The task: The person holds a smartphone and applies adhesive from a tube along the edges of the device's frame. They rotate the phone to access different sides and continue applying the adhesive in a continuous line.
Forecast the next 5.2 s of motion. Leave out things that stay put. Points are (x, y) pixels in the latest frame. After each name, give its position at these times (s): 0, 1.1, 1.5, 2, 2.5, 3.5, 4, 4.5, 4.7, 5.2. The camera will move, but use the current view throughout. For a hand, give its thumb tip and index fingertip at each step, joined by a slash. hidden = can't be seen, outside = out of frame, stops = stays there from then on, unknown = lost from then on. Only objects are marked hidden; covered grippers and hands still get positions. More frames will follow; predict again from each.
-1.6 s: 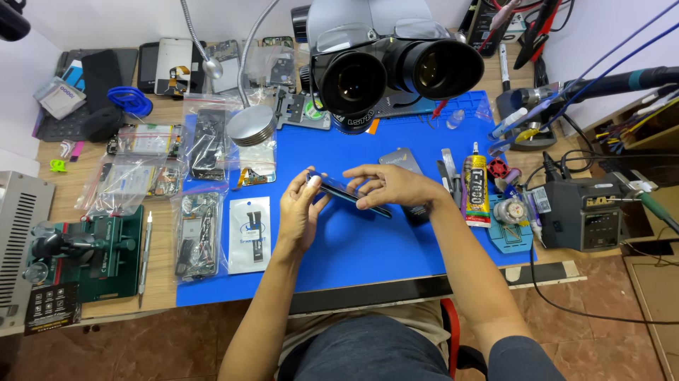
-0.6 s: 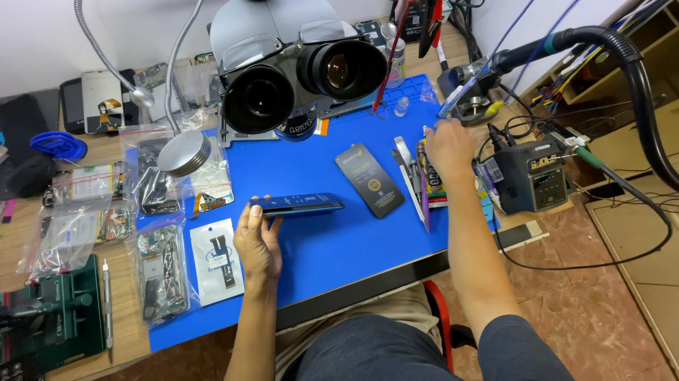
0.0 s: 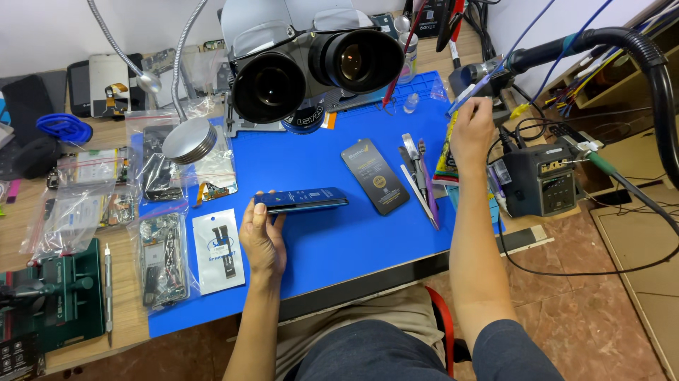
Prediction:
blue smartphone: (301, 200) (283, 194) stops
yellow T-7000 adhesive tube: (449, 153) (394, 224) (393, 224) (392, 222) (363, 225) (357, 225) (360, 226) (350, 241) (350, 244) (350, 250)
left hand: (261, 203)/(260, 193) (240, 205)/(237, 195) stops
right hand: (475, 102)/(466, 109) (327, 212)/(332, 207) (321, 233)/(331, 201) (340, 216)/(337, 213) (345, 215)/(342, 221) (339, 221)/(336, 222) (343, 215)/(341, 218) (346, 211)/(341, 218) (324, 223)/(329, 236) (346, 247)/(355, 251)

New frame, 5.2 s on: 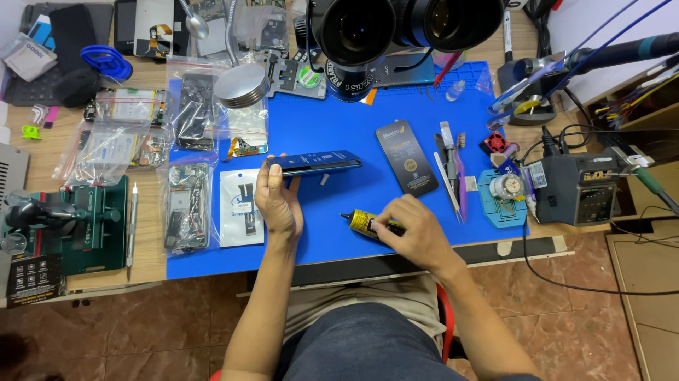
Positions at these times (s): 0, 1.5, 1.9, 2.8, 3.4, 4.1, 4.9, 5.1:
blue smartphone: (315, 163) (337, 160) stops
yellow T-7000 adhesive tube: (377, 225) (355, 182) (349, 187) (343, 185) stops
left hand: (276, 164)/(271, 154) (290, 152)/(289, 156) (289, 154)/(290, 155) (286, 153)/(289, 153) (284, 155)/(288, 155) stops
right hand: (373, 222)/(381, 228) (369, 202)/(371, 178) (363, 204)/(361, 180) (357, 204)/(357, 179) (353, 205)/(350, 184) (355, 204)/(352, 179) stops

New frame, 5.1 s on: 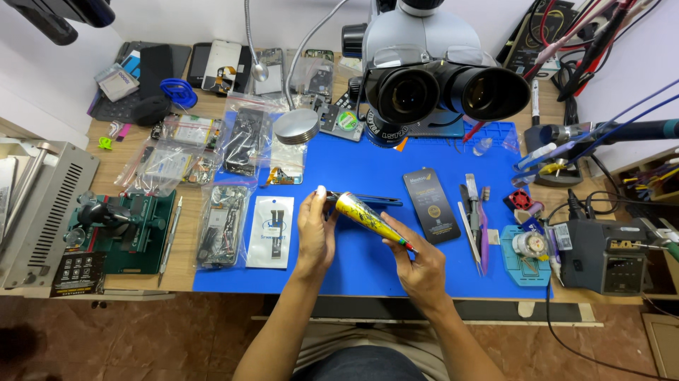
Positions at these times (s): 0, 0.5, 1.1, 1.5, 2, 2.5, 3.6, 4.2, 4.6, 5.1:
blue smartphone: (364, 199) (364, 199) (363, 199) (361, 198) (356, 197) (349, 197) (346, 197) (343, 196) (339, 195) (334, 196)
yellow T-7000 adhesive tube: (372, 220) (376, 220) (380, 222) (380, 221) (382, 221) (384, 223) (388, 223) (391, 222) stops
left hand: (320, 190)/(324, 192) (321, 191)/(325, 192) (319, 189)/(323, 190) (315, 190)/(321, 192) (311, 191)/(318, 192) (307, 192)/(313, 190) (302, 188)/(310, 192) (298, 187)/(307, 192) (292, 189)/(303, 188) (288, 188)/(299, 192)
right hand: (387, 242)/(388, 220) (390, 242)/(392, 220) (393, 240)/(392, 221) (395, 242)/(395, 220) (397, 243)/(398, 222) (398, 243)/(399, 221) (403, 240)/(401, 222) stops

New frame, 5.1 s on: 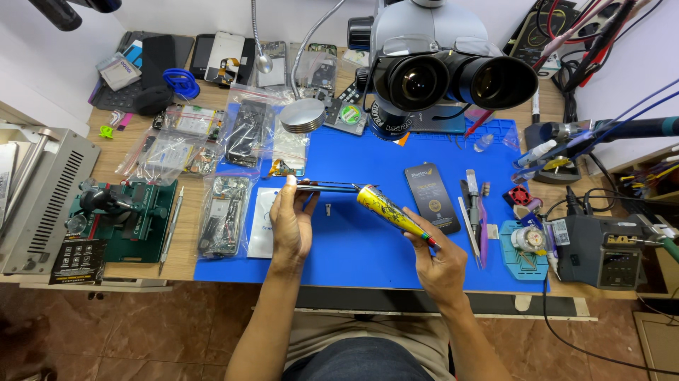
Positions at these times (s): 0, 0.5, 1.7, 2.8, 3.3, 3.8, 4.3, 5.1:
blue smartphone: (336, 187) (332, 187) (326, 187) (323, 184) (316, 184) (274, 183) (269, 190) (293, 192)
yellow T-7000 adhesive tube: (396, 216) (396, 216) (401, 214) (406, 213) (434, 205) (406, 224) (393, 193) (396, 189)
small white tube cap: (328, 210) (328, 210) (328, 210) (328, 210) (328, 210) (328, 210) (328, 210) (348, 190)
left hand: (291, 179)/(302, 183) (286, 178)/(299, 182) (279, 180)/(291, 177) (274, 178)/(287, 175) (264, 180)/(283, 175) (215, 187)/(244, 195) (209, 192)/(228, 196) (267, 197)/(250, 184)
right hand: (409, 232)/(407, 213) (410, 231)/(409, 213) (414, 235)/(418, 213) (420, 233)/(424, 212) (449, 221)/(452, 205) (416, 240)/(409, 224) (384, 205)/(402, 186) (346, 188)/(349, 182)

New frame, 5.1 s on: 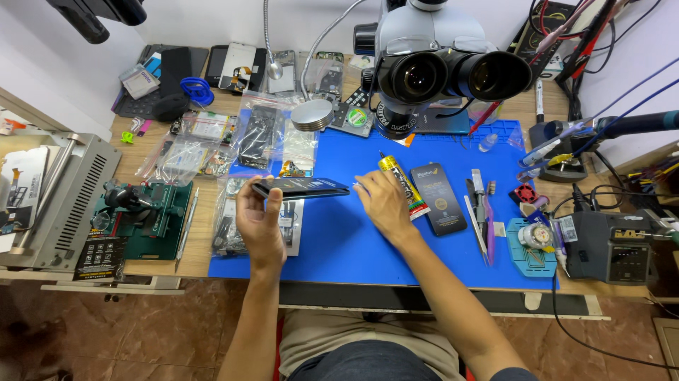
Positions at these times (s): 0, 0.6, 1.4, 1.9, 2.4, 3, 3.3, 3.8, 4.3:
blue smartphone: (302, 187) (348, 203) (335, 199) (364, 217) (369, 224) stops
yellow T-7000 adhesive tube: (402, 186) (411, 181) (447, 217) (481, 203) (444, 200) (417, 200) (414, 202) (413, 203) (410, 198)
small white tube cap: (355, 185) (395, 171) stops
left hand: (278, 192)/(261, 181) (368, 228)/(339, 186) (347, 219)/(316, 178) (379, 254)/(375, 218) (377, 264)/(384, 239) (370, 266)/(377, 252) (369, 266)/(376, 254) (368, 268)/(378, 255) (368, 272)/(388, 257)
right hand: (354, 186)/(356, 181) (396, 186)/(412, 170) (458, 234)/(460, 214) (504, 212)/(491, 203) (472, 182)/(451, 185) (426, 176)/(415, 186) (421, 178)/(414, 187) (418, 179)/(411, 190) (405, 174)/(405, 182)

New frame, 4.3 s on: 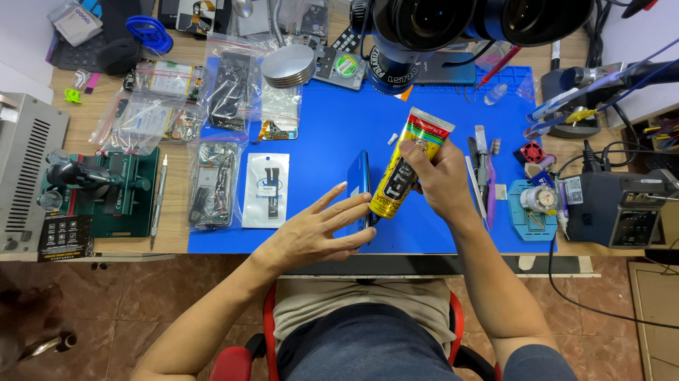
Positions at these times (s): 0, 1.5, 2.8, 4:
yellow T-7000 adhesive tube: (407, 166) (391, 153) (386, 156) (382, 150)
left hand: (360, 246)/(382, 233) (358, 241)/(369, 230) (362, 244)/(384, 238) (354, 230)/(381, 243)
right hand: (402, 139)/(403, 147) (377, 129)/(382, 134) (372, 132)/(375, 136) (366, 126)/(374, 133)

